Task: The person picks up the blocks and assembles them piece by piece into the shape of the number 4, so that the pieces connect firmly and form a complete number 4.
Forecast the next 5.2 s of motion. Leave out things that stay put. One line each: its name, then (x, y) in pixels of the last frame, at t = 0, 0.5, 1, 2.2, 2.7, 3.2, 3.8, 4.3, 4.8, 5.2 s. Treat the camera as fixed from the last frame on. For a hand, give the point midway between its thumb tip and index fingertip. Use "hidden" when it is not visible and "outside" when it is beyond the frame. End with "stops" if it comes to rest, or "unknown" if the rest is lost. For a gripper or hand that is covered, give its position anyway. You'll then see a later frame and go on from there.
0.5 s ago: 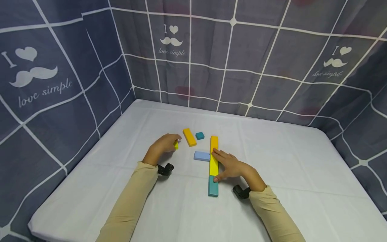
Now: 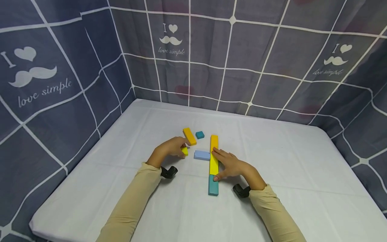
left hand: (186, 153) (190, 154) (191, 153) (192, 153) (192, 153) (192, 140) (197, 144) stops

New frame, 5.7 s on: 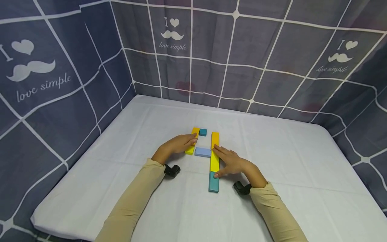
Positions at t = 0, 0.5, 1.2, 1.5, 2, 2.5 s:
left hand: (196, 139) (196, 139) (195, 139) (192, 143) (191, 144) (191, 146)

